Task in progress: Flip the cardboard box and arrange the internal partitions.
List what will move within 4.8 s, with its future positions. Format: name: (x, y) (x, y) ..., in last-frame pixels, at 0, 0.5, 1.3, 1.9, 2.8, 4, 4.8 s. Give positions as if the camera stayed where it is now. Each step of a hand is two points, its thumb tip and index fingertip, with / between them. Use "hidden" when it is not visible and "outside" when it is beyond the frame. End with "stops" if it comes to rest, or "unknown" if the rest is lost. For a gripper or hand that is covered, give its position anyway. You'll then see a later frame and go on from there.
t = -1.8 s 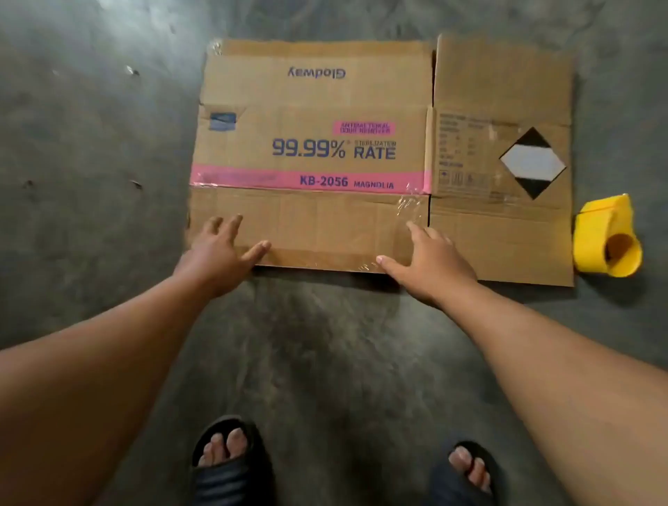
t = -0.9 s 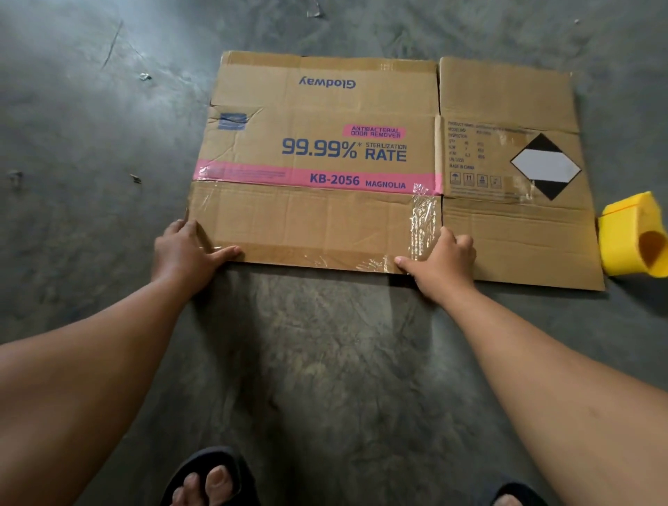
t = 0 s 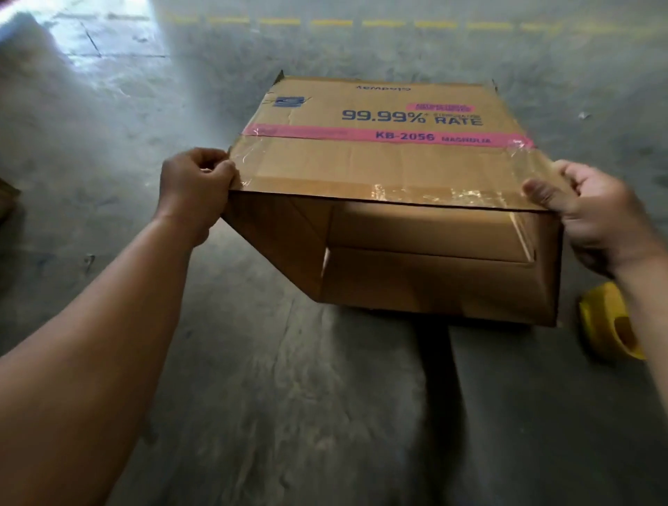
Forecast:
brown cardboard box: (397, 198) (419, 196) (431, 196) (416, 187) (451, 213) (425, 216) (419, 223)
left hand: (231, 162)/(233, 152) (272, 169)/(266, 158) (298, 257)/(290, 237) (260, 131)/(257, 108) (236, 36)/(246, 44) (356, 153)/(345, 110) (355, 166)/(345, 120)
right hand: (523, 182)/(524, 177) (577, 203)/(579, 184) (538, 273)/(546, 262) (623, 171)/(610, 165) outside (412, 30)/outside (409, 45)/outside

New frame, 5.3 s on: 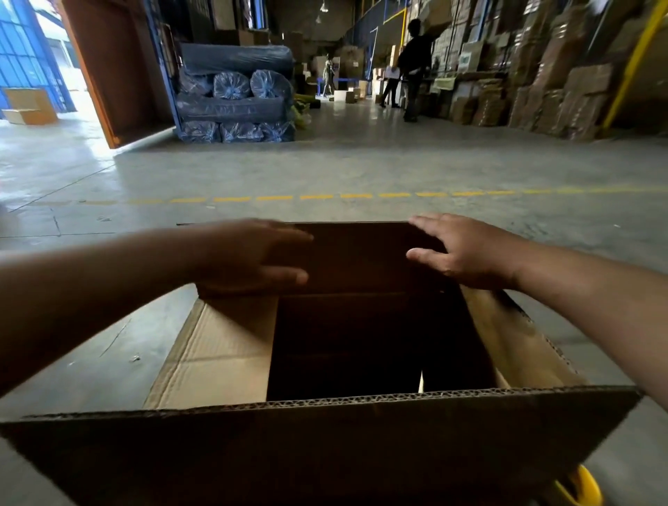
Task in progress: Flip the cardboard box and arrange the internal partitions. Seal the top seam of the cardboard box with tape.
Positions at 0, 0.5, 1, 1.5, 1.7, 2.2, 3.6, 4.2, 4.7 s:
brown cardboard box: (334, 376) (350, 376) (342, 380) (351, 387) (346, 399) (337, 394) (340, 414) (340, 403) (340, 403)
yellow tape dispenser: (577, 488) (577, 488) (577, 488) (577, 488) (577, 488) (577, 488) (577, 488) (550, 449) (552, 413)
left hand: (309, 275)/(316, 234) (372, 245)/(360, 208) (378, 246)/(364, 208) (371, 242)/(357, 203) (365, 321)/(362, 265) (311, 398)/(308, 330) (361, 374)/(341, 324) (520, 376)/(486, 323) (515, 375)/(483, 324)
right hand: (408, 252)/(407, 212) (445, 287)/(424, 261) (396, 345)/(394, 302) (448, 309)/(441, 304) (498, 299)/(449, 278) (366, 387)/(369, 320) (437, 373)/(432, 327) (555, 470)/(560, 439) (558, 413)/(545, 407)

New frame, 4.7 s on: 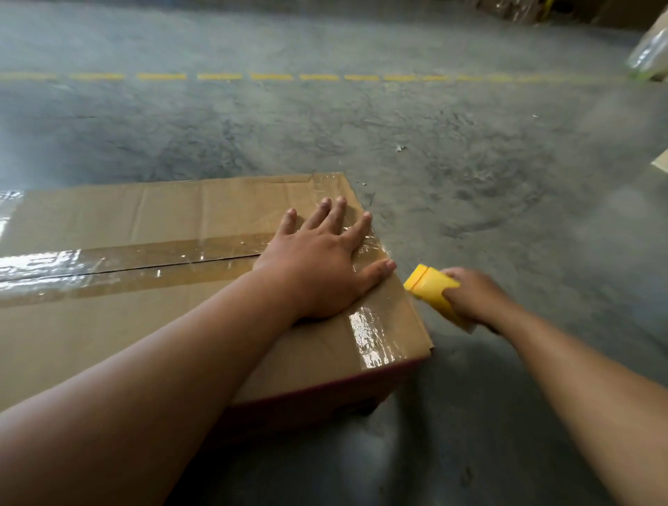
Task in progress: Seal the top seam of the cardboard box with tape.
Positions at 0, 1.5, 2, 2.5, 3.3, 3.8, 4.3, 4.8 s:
yellow tape dispenser: (438, 294) outside outside outside hidden hidden hidden outside
left hand: (393, 259)/(371, 206) outside outside outside unknown
right hand: (445, 293)/(435, 289) outside outside outside unknown

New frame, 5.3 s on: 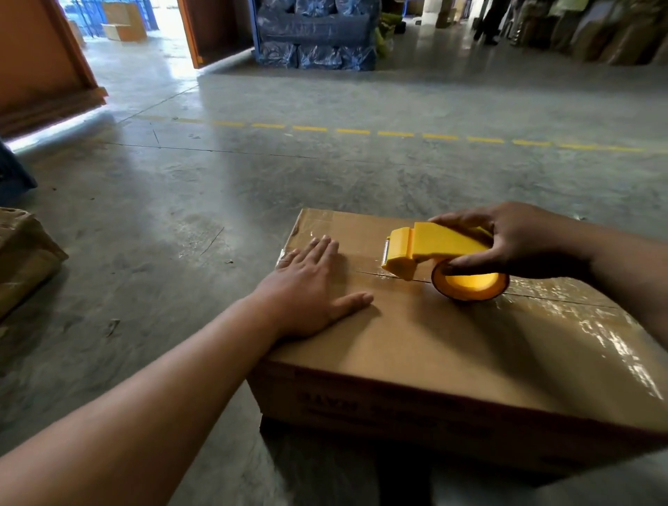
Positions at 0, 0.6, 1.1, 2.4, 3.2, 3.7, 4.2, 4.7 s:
yellow tape dispenser: (449, 256) (540, 267) (551, 272) (621, 285) outside outside outside outside
left hand: (370, 295)/(335, 236) (398, 306)/(362, 246) (464, 322)/(418, 253) (561, 347)/(507, 268) (634, 359)/(568, 275) (632, 362)/(567, 277) outside/(623, 285) outside/(626, 292)
right hand: (447, 265)/(426, 213) (543, 276)/(510, 221) (556, 283)/(518, 229) (624, 298)/(578, 240) outside/(656, 250) outside outside outside

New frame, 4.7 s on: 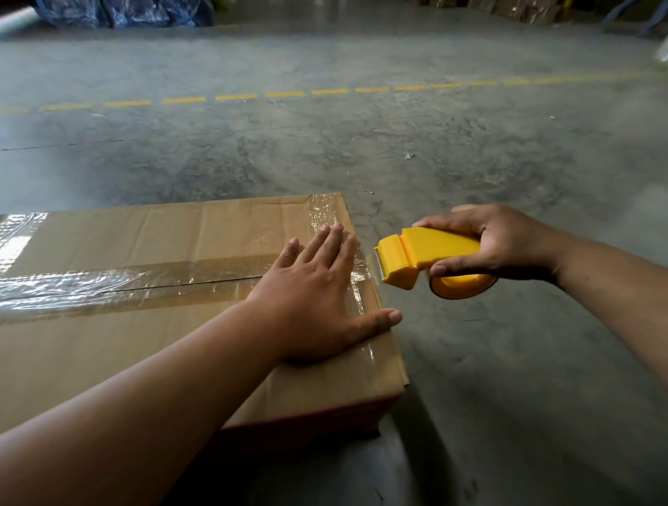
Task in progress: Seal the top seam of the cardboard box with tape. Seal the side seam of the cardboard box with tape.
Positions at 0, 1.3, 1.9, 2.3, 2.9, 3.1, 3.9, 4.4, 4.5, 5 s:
yellow tape dispenser: (436, 258) (439, 262) (329, 182) (317, 179) (319, 180) (316, 188) (319, 250) (318, 237) stops
left hand: (397, 315)/(356, 230) (403, 311)/(383, 245) (271, 194)/(322, 233) (272, 205)/(293, 215) (267, 176)/(281, 182) (284, 168)/(292, 174) (324, 178)/(323, 180) (322, 180)/(325, 186) stops
right hand: (438, 270)/(412, 220) (433, 277)/(416, 224) (326, 208)/(303, 111) (311, 208)/(294, 115) (297, 199)/(328, 127) (283, 198)/(344, 134) (274, 246)/(365, 193) (281, 225)/(366, 180) stops

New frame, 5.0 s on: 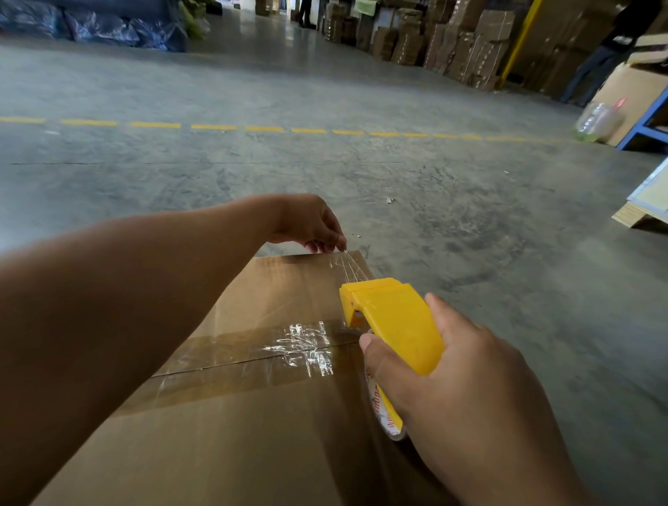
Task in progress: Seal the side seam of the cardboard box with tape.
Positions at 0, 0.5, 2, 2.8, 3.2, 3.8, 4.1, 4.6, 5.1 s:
yellow tape dispenser: (391, 335) (389, 336) (454, 446) outside outside outside outside outside outside
left hand: (341, 241)/(344, 247) (340, 250)/(341, 254) (359, 260)/(355, 249) (373, 314)/(389, 287) (395, 354)/(406, 312) (402, 360)/(409, 312) (433, 429)/(443, 357) (428, 399)/(425, 326) (458, 464)/(461, 386)
right hand: (362, 331)/(428, 268) (361, 329)/(426, 267) (425, 468)/(493, 366) outside/(502, 437) outside/(531, 453) outside outside outside outside

